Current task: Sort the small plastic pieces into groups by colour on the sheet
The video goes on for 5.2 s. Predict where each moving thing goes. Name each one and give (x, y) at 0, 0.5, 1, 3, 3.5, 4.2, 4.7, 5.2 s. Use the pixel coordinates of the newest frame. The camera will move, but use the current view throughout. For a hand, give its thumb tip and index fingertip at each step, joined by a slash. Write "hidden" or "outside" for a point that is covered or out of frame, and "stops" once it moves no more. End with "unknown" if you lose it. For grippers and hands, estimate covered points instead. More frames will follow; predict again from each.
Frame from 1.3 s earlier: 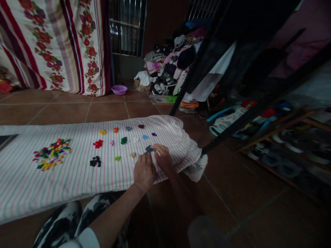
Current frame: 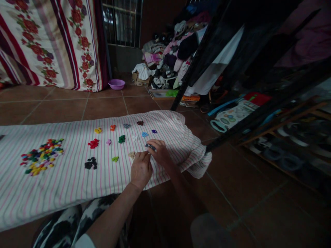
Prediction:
left hand: (148, 161)/(153, 156) (145, 161)/(151, 158) (141, 171)/(150, 167) outside/(46, 236) unknown
right hand: (149, 147)/(146, 144) (146, 147)/(144, 146) (150, 147)/(146, 147) (134, 137)/(136, 134) (134, 137)/(136, 134) (139, 138)/(136, 132) (138, 137)/(134, 133) (135, 137)/(132, 133)

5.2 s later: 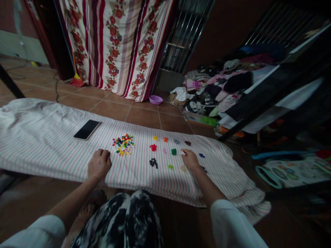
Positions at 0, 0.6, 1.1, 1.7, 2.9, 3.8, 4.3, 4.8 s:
right hand: (183, 155)/(180, 151) (177, 145)/(174, 142) (138, 148)/(133, 147) (132, 146)/(130, 146) (165, 152)/(162, 150) (158, 150)/(155, 146) (154, 150)/(151, 147) (151, 149)/(149, 145)

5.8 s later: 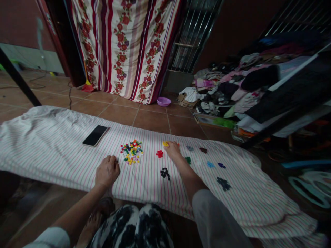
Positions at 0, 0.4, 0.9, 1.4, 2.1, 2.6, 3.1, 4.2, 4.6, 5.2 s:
right hand: (166, 146)/(166, 143) (164, 145)/(163, 142) (163, 144)/(161, 142) (170, 144)/(168, 141) (176, 148)/(175, 145) (175, 145)/(173, 144) (175, 145)/(174, 144) (189, 151)/(188, 146) (188, 149)/(186, 146) (188, 149)/(185, 146)

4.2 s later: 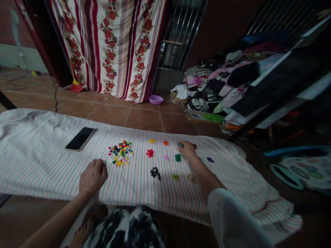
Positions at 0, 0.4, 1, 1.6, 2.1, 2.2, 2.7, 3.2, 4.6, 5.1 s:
right hand: (179, 148)/(179, 143) (178, 146)/(177, 143) (179, 146)/(176, 143) (179, 146)/(176, 143) (189, 146)/(184, 143) (189, 148)/(184, 144) (186, 147)/(182, 143) (194, 147)/(191, 146) (219, 164)/(213, 161) (207, 159)/(205, 156)

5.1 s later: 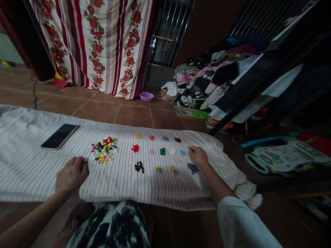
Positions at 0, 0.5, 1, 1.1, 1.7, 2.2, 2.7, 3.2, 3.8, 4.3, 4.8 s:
right hand: (190, 151)/(188, 149) (190, 152)/(187, 150) (190, 151)/(187, 150) (190, 148)/(187, 147) (152, 152)/(150, 152) (149, 151)/(146, 149) (153, 150)/(149, 147) (164, 155)/(161, 149) (164, 155)/(161, 149) (178, 152)/(176, 147) (173, 153)/(170, 150)

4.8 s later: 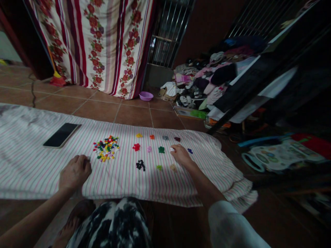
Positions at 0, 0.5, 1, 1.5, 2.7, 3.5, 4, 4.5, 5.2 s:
right hand: (172, 152)/(170, 148) (173, 152)/(170, 148) (187, 151)/(184, 148) (182, 153)/(180, 150) unknown

